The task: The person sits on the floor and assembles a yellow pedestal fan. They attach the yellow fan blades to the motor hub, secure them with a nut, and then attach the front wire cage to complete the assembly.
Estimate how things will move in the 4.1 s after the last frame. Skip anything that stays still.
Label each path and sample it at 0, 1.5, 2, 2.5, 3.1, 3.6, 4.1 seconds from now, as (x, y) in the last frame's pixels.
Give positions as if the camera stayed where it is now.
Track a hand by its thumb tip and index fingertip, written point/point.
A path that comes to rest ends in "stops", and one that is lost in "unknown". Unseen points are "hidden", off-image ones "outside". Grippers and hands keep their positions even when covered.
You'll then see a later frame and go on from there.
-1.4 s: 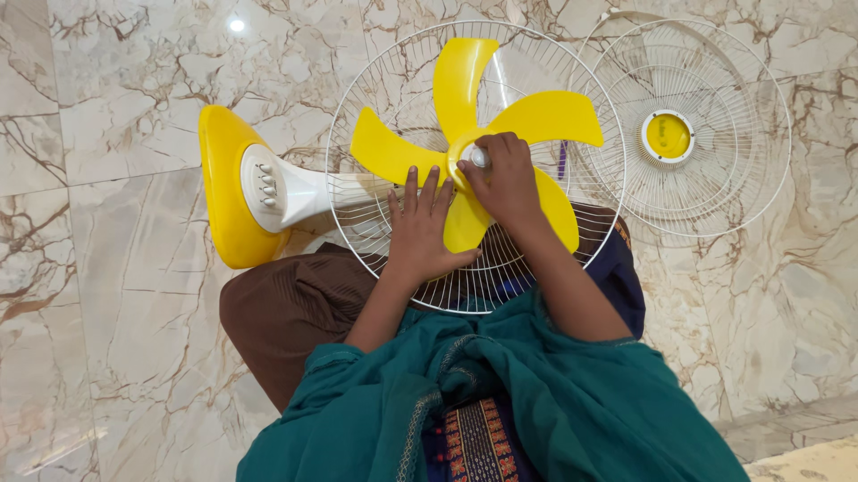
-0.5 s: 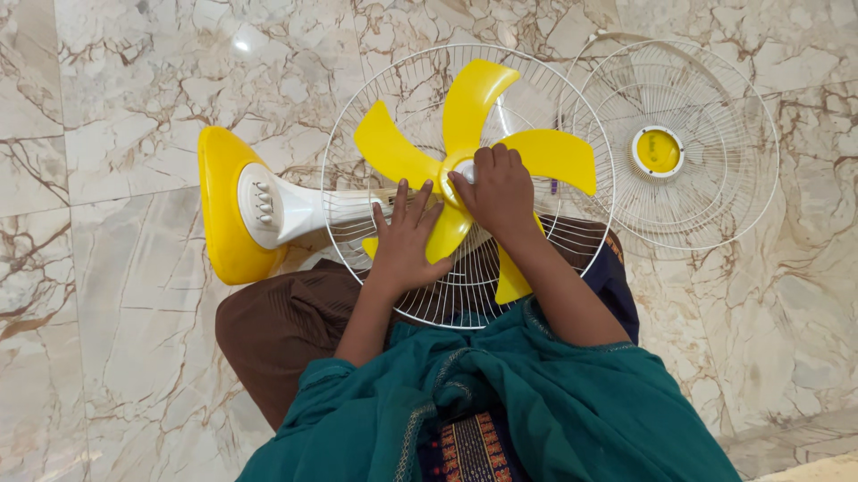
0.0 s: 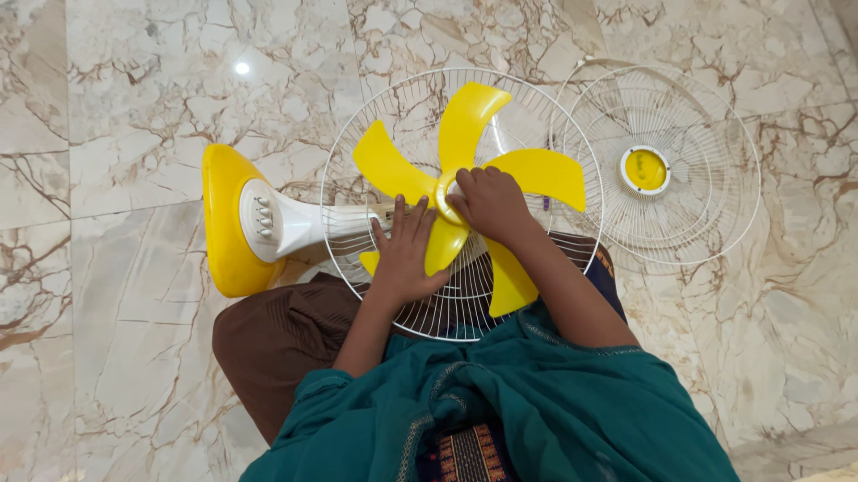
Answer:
left hand: (445, 273)/(431, 211) (428, 245)/(434, 215) (414, 244)/(434, 218) (403, 233)/(430, 213) (430, 244)/(435, 217) (421, 236)/(436, 215) (410, 220)/(432, 208)
right hand: (450, 198)/(464, 184) (448, 191)/(463, 188) (450, 198)/(460, 189) (453, 203)/(459, 193) (448, 179)/(464, 181) (447, 188)/(463, 187) (449, 194)/(467, 190)

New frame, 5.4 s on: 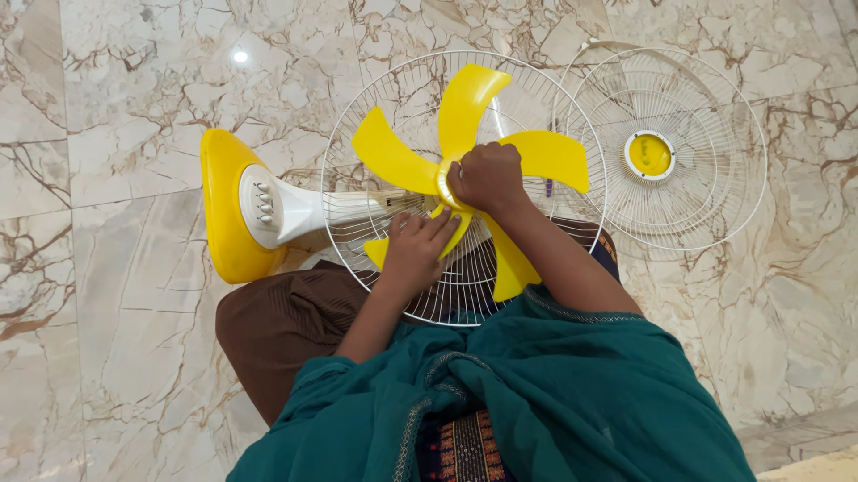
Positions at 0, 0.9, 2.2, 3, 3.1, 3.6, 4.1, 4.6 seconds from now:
left hand: (443, 252)/(456, 218) (395, 213)/(427, 202) (440, 254)/(452, 218) (394, 215)/(420, 199) (396, 215)/(421, 198) (432, 255)/(431, 211) (460, 253)/(447, 188) (436, 204)/(446, 170)
right hand: (454, 165)/(475, 174) (448, 172)/(472, 174) (456, 163)/(474, 169) (454, 173)/(475, 176) (455, 173)/(477, 176) (441, 183)/(477, 173) (454, 165)/(478, 172) (454, 167)/(476, 171)

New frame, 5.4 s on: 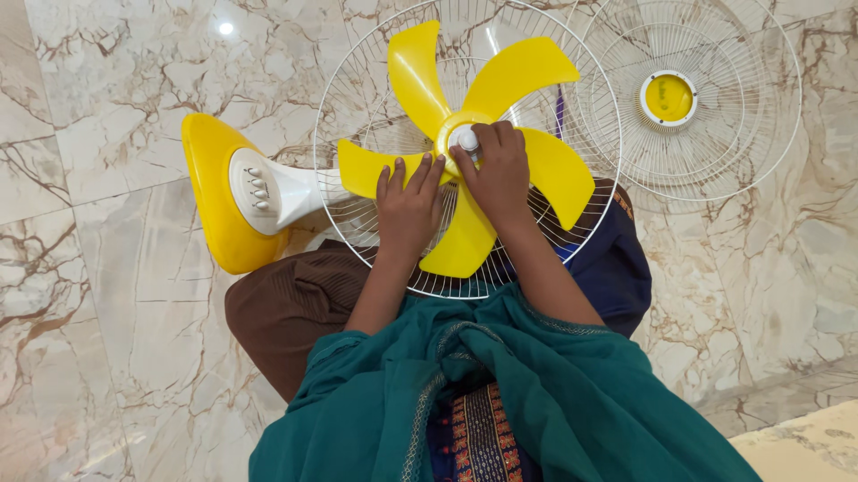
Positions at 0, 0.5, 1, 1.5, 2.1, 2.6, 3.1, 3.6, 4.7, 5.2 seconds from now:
yellow five-blade fan rotor: (468, 143) (466, 147) (466, 151) (480, 139) (459, 122) stops
white blade nut: (465, 141) (463, 143) (463, 148) (461, 121) stops
yellow and white fan body with rear cage: (358, 182) (358, 182) (358, 182) (358, 182) (324, 195) (320, 193) (306, 181) (316, 188) (349, 181) (344, 183)
front wire cage with yellow badge: (668, 98) (668, 98) (668, 98) (668, 98) (668, 98) (717, 115) (811, 256) (795, 253) stops
white plastic rim ring: (658, 80) (658, 80) (658, 80) (658, 80) (658, 80) (658, 80) (658, 80) (658, 80) (558, 51) (468, 97)
left hand: (438, 190)/(439, 157) (416, 190)/(438, 158) (414, 187)/(434, 158) (405, 201)/(406, 163) (316, 206)/(314, 200) (299, 203)/(318, 198) (291, 190)/(310, 181) (305, 197)/(315, 188) (319, 196)/(330, 182) (338, 208)/(324, 190)
right hand: (455, 150)/(474, 131) (455, 152)/(470, 138) (457, 163)/(471, 140) (590, 219)/(604, 200) (622, 197)/(642, 174) (698, 200)/(700, 198) (722, 290)/(725, 291) (624, 200)/(648, 183) (595, 210)/(584, 196) (509, 274)/(498, 265)

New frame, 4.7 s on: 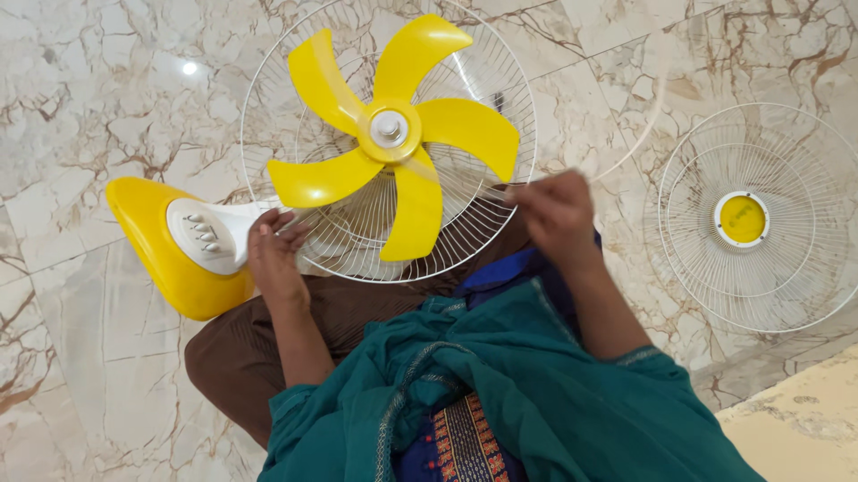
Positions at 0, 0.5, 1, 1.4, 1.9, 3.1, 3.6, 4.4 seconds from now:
white plastic rim ring: (476, 60) (398, 114) (384, 140) (393, 138) (392, 133) (382, 128) (383, 132) (390, 135)
left hand: (264, 226)/(275, 211) (286, 235)/(270, 220) (286, 241)/(272, 227) (289, 241)/(272, 226) (290, 238)/(271, 225) (285, 236)/(266, 223) (282, 236)/(261, 222) (282, 235)/(261, 217)
right hand: (527, 205)/(512, 193) (459, 277)/(446, 270) (453, 263)/(457, 242) (517, 190)/(545, 161) (526, 177)/(543, 151) (536, 143)/(543, 127) (534, 113)/(539, 99) (509, 60)/(508, 44)

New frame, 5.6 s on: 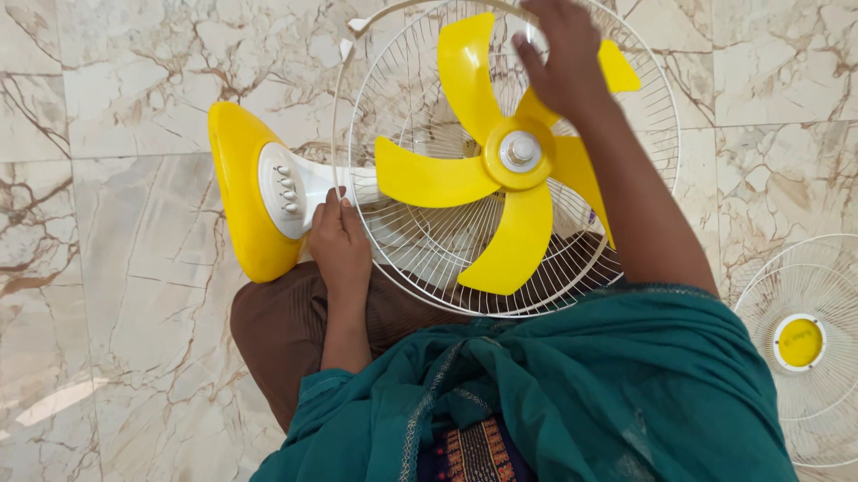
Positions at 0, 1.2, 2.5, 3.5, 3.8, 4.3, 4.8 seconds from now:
white plastic rim ring: (480, 158) (778, 251) (801, 363) (857, 341) outside (698, 227) (533, 116)
left hand: (345, 202)/(343, 186) (496, 371)/(496, 344) (509, 344)/(522, 335) (584, 363)/(595, 351) (614, 331)/(627, 303) (512, 265)/(490, 207) (411, 303)/(381, 267)
right hand: (522, 44)/(526, 7) (507, 399)/(511, 363) outside/(770, 469) outside outside (718, 361)/(744, 344) (557, 302)/(582, 275)

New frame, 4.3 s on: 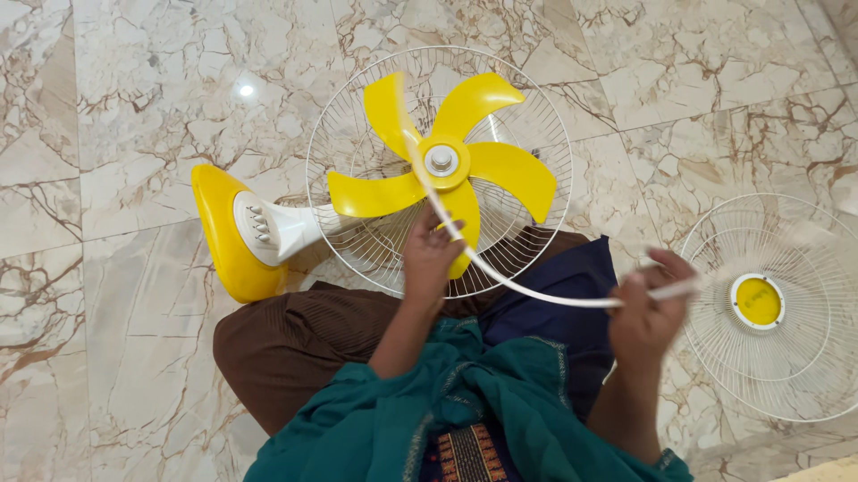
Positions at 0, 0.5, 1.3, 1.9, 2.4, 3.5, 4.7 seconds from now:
white plastic rim ring: (590, 174) (456, 128) (436, 146) (434, 167) (432, 166) (441, 165) (441, 175)
left hand: (464, 247)/(437, 204) (386, 301)/(355, 271) (386, 295)/(347, 270) (387, 296)/(351, 273) (384, 292)/(347, 270) (361, 273)/(342, 251) (306, 206)/(303, 201)
right hand: (636, 276)/(651, 255) (517, 282)/(535, 256) (517, 265)/(543, 242) (520, 263)/(543, 235) (527, 258)/(539, 235) (549, 244)/(568, 217) (575, 192)/(584, 176)

